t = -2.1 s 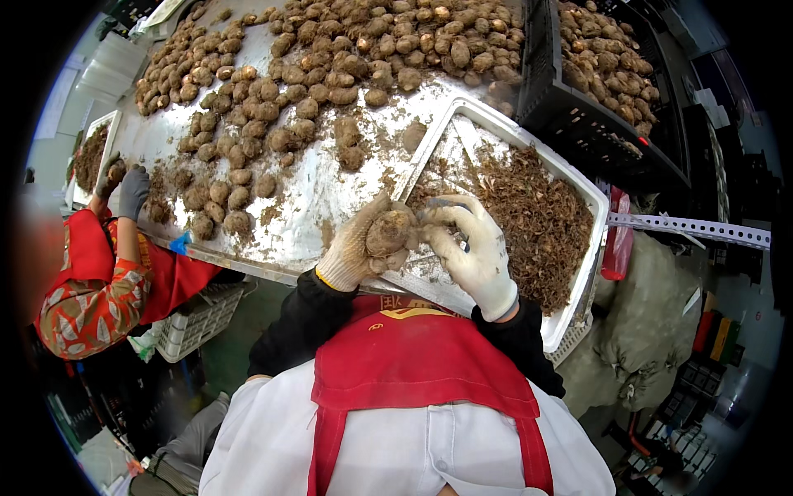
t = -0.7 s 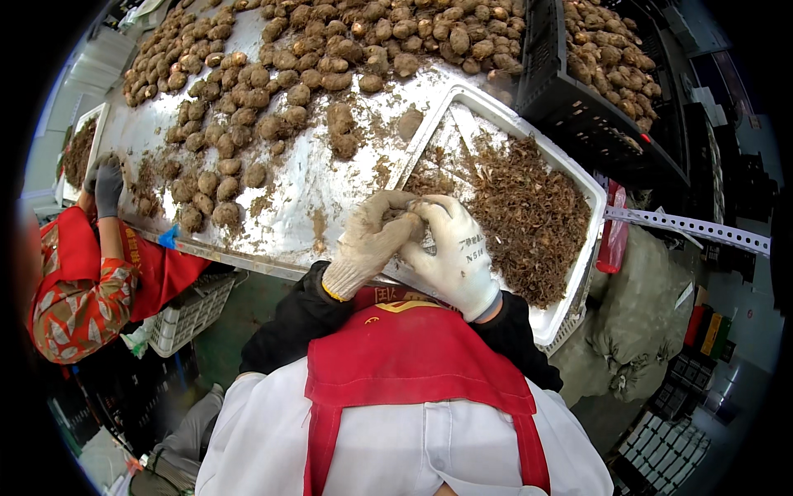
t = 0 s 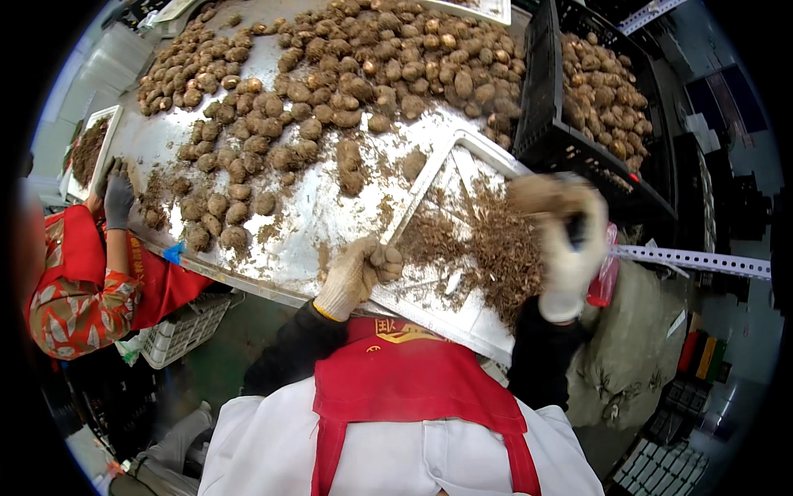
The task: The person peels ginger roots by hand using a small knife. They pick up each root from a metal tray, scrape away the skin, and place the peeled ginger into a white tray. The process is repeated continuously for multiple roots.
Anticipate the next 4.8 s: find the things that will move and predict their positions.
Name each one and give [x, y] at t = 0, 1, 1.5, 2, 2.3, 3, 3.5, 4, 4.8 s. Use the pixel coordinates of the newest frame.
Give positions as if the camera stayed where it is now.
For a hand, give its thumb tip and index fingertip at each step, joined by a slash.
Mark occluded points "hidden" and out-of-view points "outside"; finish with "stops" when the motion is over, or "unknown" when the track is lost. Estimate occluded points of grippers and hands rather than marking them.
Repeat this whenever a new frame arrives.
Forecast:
hairy brown root with pale tip: hidden hidden [338, 104] [450, 214] [439, 236] [465, 258] [458, 262] [449, 254] [452, 259]
small blue-handled knife: hidden hidden hidden hidden [469, 235] [498, 265] [498, 264] hidden hidden
left hand: [369, 237]/[370, 261] [350, 129]/[349, 110] [350, 115]/[343, 109] [426, 209]/[450, 187] [434, 229]/[448, 224] [453, 244]/[469, 234] [444, 251]/[459, 237] [439, 238]/[453, 229] [432, 259]/[444, 238]
right hand: [541, 211]/[570, 187] [455, 284]/[458, 271] [439, 289]/[443, 275] [450, 243]/[469, 211] [449, 262]/[462, 236] [492, 273]/[497, 256] [493, 256]/[490, 252] [472, 267]/[481, 255] [454, 264]/[460, 256]

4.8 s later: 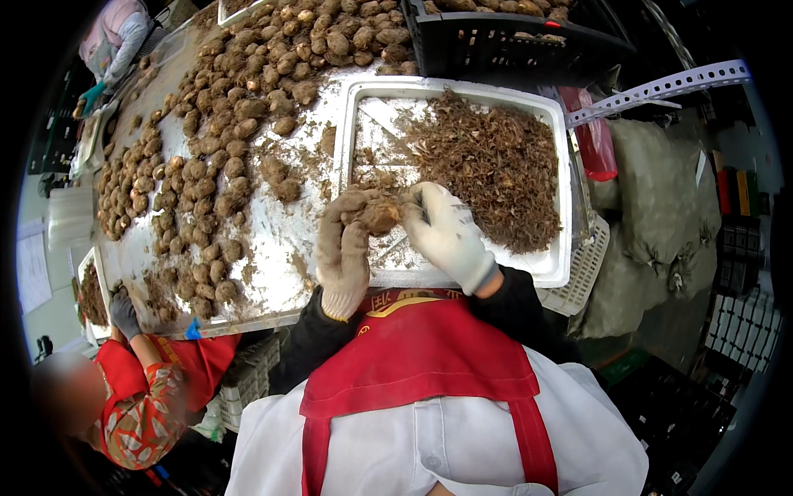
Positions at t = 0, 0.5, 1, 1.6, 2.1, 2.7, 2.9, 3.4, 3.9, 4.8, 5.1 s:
hairy brown root with pale tip: [380, 215] [390, 207] [400, 216] [386, 199] [387, 196] [393, 204] [399, 219] [400, 222] [392, 218] [396, 228] [386, 224]
small blue-handled knife: hidden [417, 175] [426, 178] hidden hidden [432, 204] [431, 206] [434, 211] [417, 219] hidden hidden
left hand: [359, 225]/[360, 200] [358, 200]/[379, 180] [376, 216]/[382, 193] [362, 202]/[367, 183] [363, 198]/[368, 180] [368, 202]/[380, 181] [378, 215]/[392, 191] [377, 219]/[392, 192] [390, 221]/[390, 192] [371, 220]/[390, 195] [370, 215]/[390, 185]
right hand: [408, 213]/[412, 202] [426, 200]/[421, 176] [429, 175]/[429, 173] [404, 234]/[410, 222] [409, 234]/[411, 221] [434, 213]/[429, 195] [420, 207]/[414, 193] [427, 211]/[423, 204] [416, 225]/[419, 211] [445, 206]/[440, 192] [450, 208]/[450, 199]

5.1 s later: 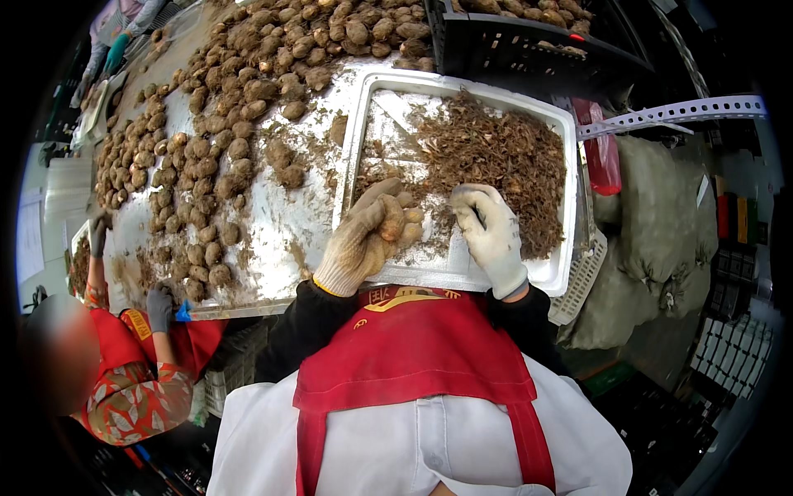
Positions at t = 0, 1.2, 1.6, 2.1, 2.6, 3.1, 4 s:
hairy brown root with pale tip: [392, 219] [397, 217] [295, 283] [289, 317] [264, 324] [213, 226] hidden
round brown root: [339, 128] [339, 128] [339, 128] [339, 128] [339, 128] [339, 128] [324, 129]
small blue-handled knife: hidden [435, 213] [434, 227] [423, 229] [421, 236] [431, 231] [426, 238]
left hand: [376, 210]/[398, 181] [394, 228]/[396, 192] [293, 270]/[306, 276] [267, 304]/[278, 307] [242, 318]/[262, 312] [190, 219]/[196, 214] [340, 144]/[325, 117]
right hand: [457, 209]/[456, 200] [440, 209]/[431, 192] [437, 218]/[431, 206] [423, 215]/[418, 205] [415, 217]/[409, 210] [424, 228]/[419, 218] [421, 238]/[417, 223]

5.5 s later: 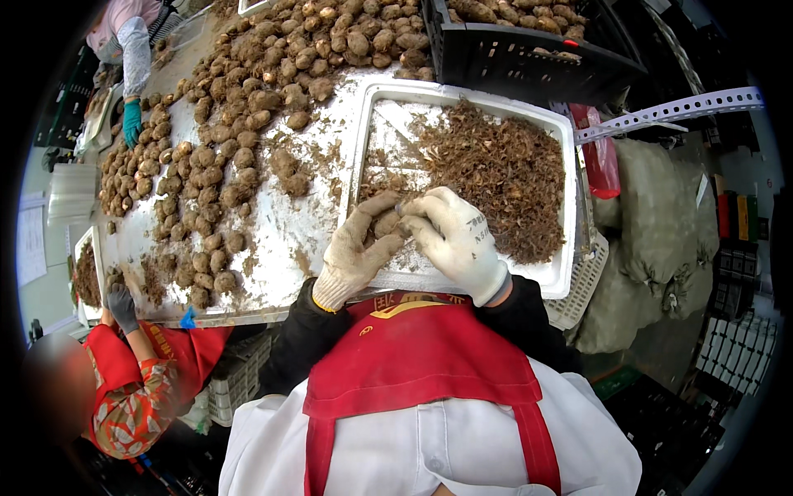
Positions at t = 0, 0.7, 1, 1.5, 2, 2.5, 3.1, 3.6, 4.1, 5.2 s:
round brown root: [390, 226] [391, 221] [386, 218] [390, 223] [398, 201] [393, 217] [390, 210] [406, 219] [409, 215] [407, 230]
small blue-handled knife: hidden [425, 212] [424, 211] [423, 208] [419, 212] [438, 212] hidden hidden hidden [410, 198]
left hand: [397, 243]/[390, 202] [381, 222]/[392, 202] [386, 224]/[383, 194] [375, 213]/[399, 210] [405, 211]/[404, 207] [370, 194]/[396, 204] [371, 196]/[394, 195] [375, 200]/[402, 200] [389, 210]/[409, 177] [403, 222]/[409, 222]
right hand: [411, 225]/[407, 210] [414, 221]/[415, 202] [407, 224]/[413, 216] [404, 220]/[410, 189] [418, 194]/[412, 185] [415, 215]/[412, 194] [412, 236]/[415, 229] [402, 241]/[402, 196] [410, 233]/[410, 197] [412, 246]/[409, 196]

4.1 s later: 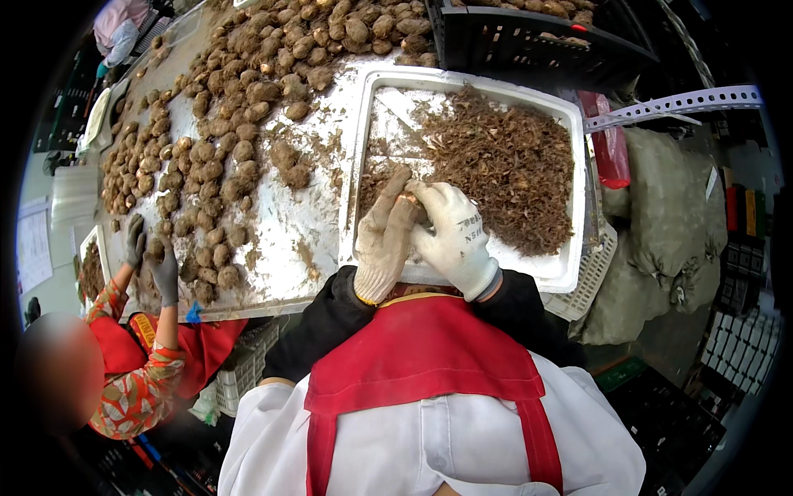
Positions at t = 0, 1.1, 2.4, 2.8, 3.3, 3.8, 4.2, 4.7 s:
round brown root: [410, 207] [409, 222] [416, 221] [421, 220] [415, 216] [379, 223] [370, 232] [368, 227]
small blue-handled knife: hidden [413, 188] hidden [430, 191] [437, 190] [419, 196] [402, 220] [434, 212]
left hand: [389, 202]/[411, 167] [406, 213]/[412, 213] [392, 211]/[396, 204] [394, 215]/[399, 203] [409, 227]/[407, 190] [358, 219]/[387, 194] [356, 219]/[376, 200] [346, 220]/[374, 203]
right hand: [412, 225]/[412, 187] [415, 237]/[411, 187] [422, 245]/[422, 188] [423, 242]/[428, 183] [431, 235]/[438, 186] [424, 228]/[422, 194] [389, 233]/[387, 198] [420, 210]/[423, 200]

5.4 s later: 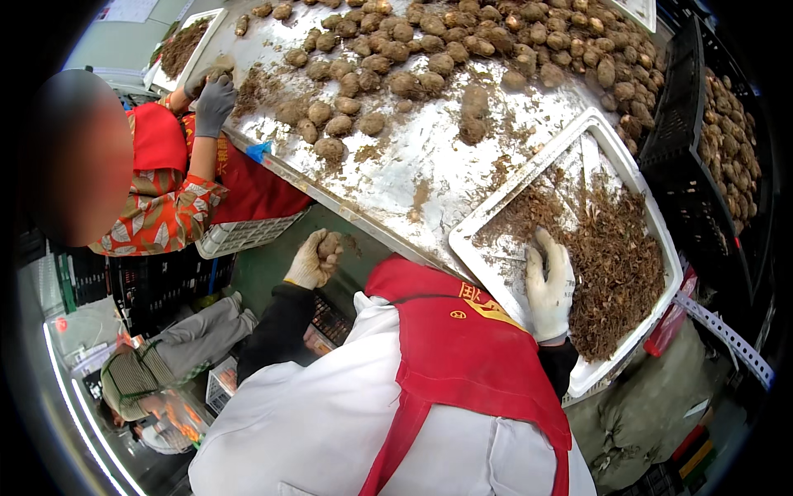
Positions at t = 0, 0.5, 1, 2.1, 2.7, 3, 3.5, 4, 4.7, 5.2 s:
round brown root: [330, 246] [342, 224] [333, 221] [344, 220] [354, 229] [335, 224] [351, 230] [341, 202] [357, 204] [316, 225]
left hand: [319, 227]/[333, 234] [326, 201]/[340, 207] [319, 202]/[334, 214] [332, 204]/[342, 205] [336, 205]/[346, 211] [319, 209]/[329, 221] [332, 204]/[344, 210] [322, 179]/[345, 182] [334, 180]/[373, 184] [331, 229]/[322, 211]

